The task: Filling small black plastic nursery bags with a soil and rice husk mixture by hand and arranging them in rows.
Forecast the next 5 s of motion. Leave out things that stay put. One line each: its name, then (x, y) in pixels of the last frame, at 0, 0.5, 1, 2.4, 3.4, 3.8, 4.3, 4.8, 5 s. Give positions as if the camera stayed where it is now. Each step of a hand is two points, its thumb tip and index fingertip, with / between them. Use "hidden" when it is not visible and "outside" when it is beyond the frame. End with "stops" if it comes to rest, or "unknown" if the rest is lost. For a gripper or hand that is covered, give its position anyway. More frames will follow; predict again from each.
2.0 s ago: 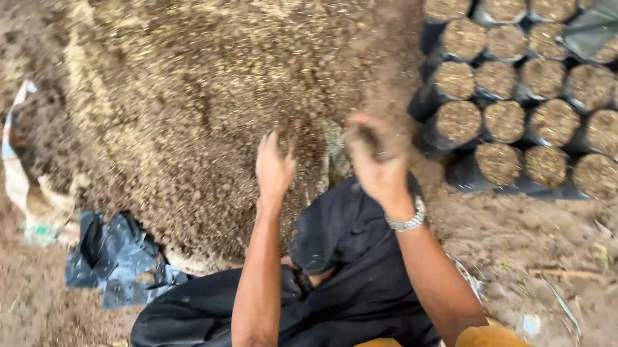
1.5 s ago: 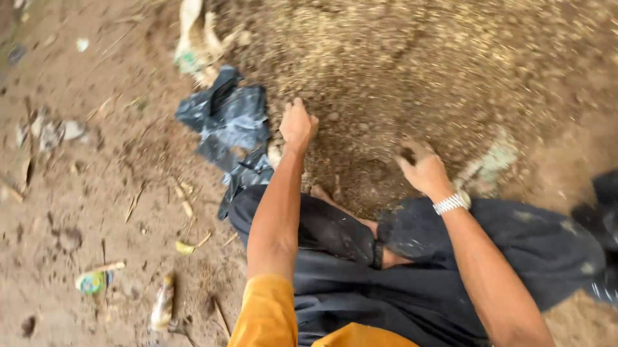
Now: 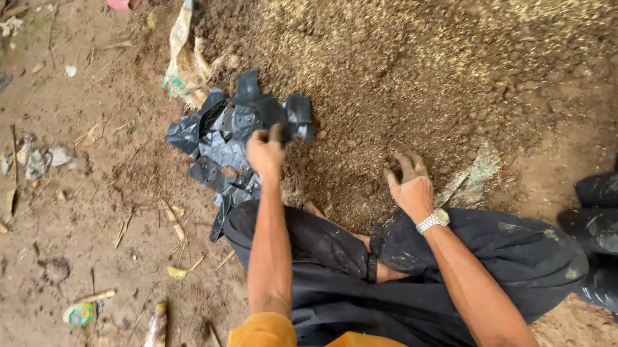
black plastic nursery bag: (271, 118) (288, 140) (384, 180) (403, 177) (381, 155) (380, 148) (352, 151) (364, 161) (371, 161)
bunch of flat black plastic bags: (285, 114) (290, 108) (302, 110) stops
left hand: (279, 128)/(274, 136) (271, 116)/(278, 135) (379, 189)/(379, 180) (394, 148)/(399, 175) (369, 163)/(365, 167) (351, 157)/(361, 124) (346, 132)/(346, 129) (360, 145)/(363, 144) (371, 147)/(375, 141)
right hand: (387, 170)/(393, 156) (388, 171)/(384, 166) (398, 141)/(396, 135) (425, 147)/(412, 153) (407, 163)/(410, 154) (404, 144)/(406, 140) (438, 175)/(386, 186) (445, 142)/(416, 150) (444, 103)/(436, 117)

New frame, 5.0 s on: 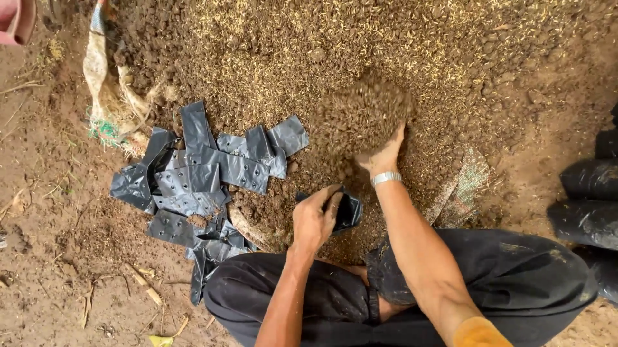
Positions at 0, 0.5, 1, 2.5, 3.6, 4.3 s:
black plastic nursery bag: (343, 210) (350, 203) (354, 230) (357, 225) (356, 233) (363, 235)
left hand: (339, 195)/(342, 186) (333, 179)/(336, 172) (334, 209)/(337, 183) (346, 213)/(362, 200) (339, 195)/(344, 189) (344, 201)/(340, 184)
right hand: (403, 121)/(397, 128) (380, 120)/(371, 130) (370, 168)/(368, 163) (389, 105)/(383, 114) (363, 188)/(361, 190) (366, 207)/(361, 196)

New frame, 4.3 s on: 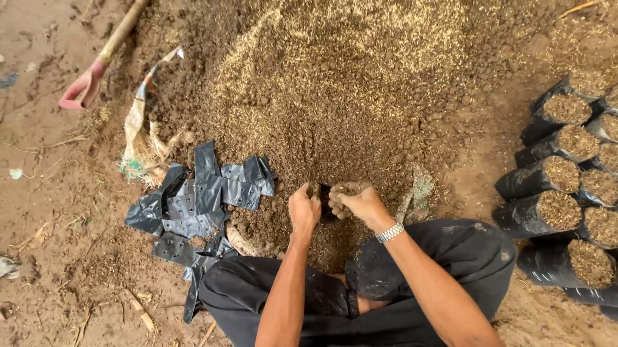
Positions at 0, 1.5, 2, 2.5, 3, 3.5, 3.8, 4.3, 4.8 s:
left hand: (320, 196)/(318, 187) (307, 205)/(309, 191) (305, 194)/(299, 185) (316, 201)/(313, 183) (290, 103)/(278, 103) (323, 124)/(316, 114) (298, 136)/(289, 128) (312, 140)/(293, 149) (292, 187)/(286, 172)
right hand: (335, 196)/(332, 190) (330, 199)/(332, 197) (336, 199)/(332, 194) (347, 169)/(346, 170) (364, 91)/(364, 92) (344, 119)/(343, 131) (346, 110)/(343, 112) (349, 117)/(355, 136) (373, 157)/(365, 160)

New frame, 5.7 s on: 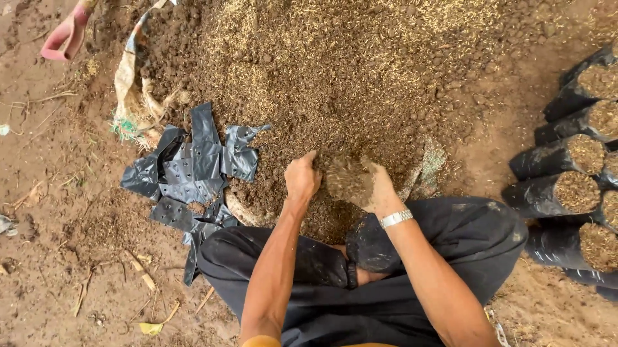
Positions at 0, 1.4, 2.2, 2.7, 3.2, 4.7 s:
black plastic nursery bag: (338, 185) (343, 175) (340, 180) (339, 184) (343, 183) (358, 186)
left hand: (316, 173)/(318, 159) (331, 167)/(337, 161) (321, 174)/(328, 160) (323, 177)/(324, 170) (324, 187)/(319, 170) (340, 177)/(346, 177)
right hand: (362, 155)/(346, 163) (378, 101)/(363, 114) (352, 164)/(350, 163) (339, 160)/(361, 159) (387, 153)/(381, 160) (407, 124)/(383, 130)

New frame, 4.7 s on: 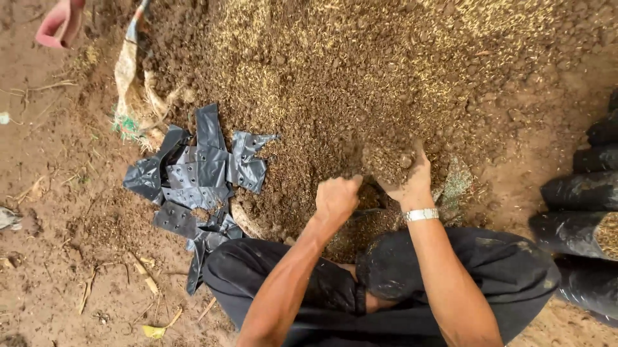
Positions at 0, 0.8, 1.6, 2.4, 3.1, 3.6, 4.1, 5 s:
black plastic nursery bag: (368, 197) (346, 186) (344, 190) (340, 192) (336, 198) (345, 196) stops
left hand: (349, 187)/(355, 186) (318, 184)/(325, 175) (321, 186)/(329, 181) (323, 186)/(329, 184) (314, 194)/(316, 185) (313, 198)/(315, 193) (315, 200)/(317, 194) (321, 160)/(304, 150)
right hand: (423, 136)/(397, 140) (400, 142)/(383, 152) (343, 181)/(341, 159) (343, 185)/(352, 184) (338, 214)/(322, 192) (361, 181)/(354, 172) (372, 178)/(366, 180) (391, 107)/(384, 122)

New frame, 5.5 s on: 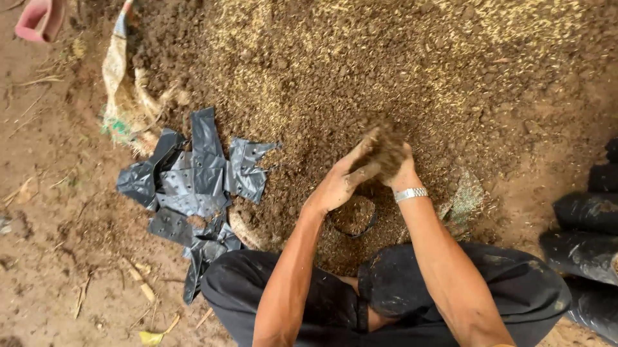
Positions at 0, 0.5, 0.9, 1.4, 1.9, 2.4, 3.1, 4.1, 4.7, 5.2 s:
black plastic nursery bag: (353, 215) (351, 208) (345, 231) (345, 235) (377, 213) (351, 215) (353, 225) (356, 223) (356, 223) (351, 227)
left hand: (372, 160)/(377, 133) (333, 199)/(336, 188) (368, 246)/(323, 191) (377, 252)/(325, 194) (382, 205)/(376, 198) (342, 207)/(332, 218) (336, 213)/(326, 225) (310, 183)/(305, 189) (365, 167)/(368, 151) (381, 252)/(326, 193)
right hand: (386, 132)/(373, 135) (392, 146)/(380, 144) (385, 157)/(381, 156) (348, 211)/(351, 205) (406, 192)/(400, 184) (364, 200)/(381, 214) (376, 212)/(399, 235) (381, 198)/(399, 214) (386, 139)/(363, 144) (392, 154)/(369, 156)

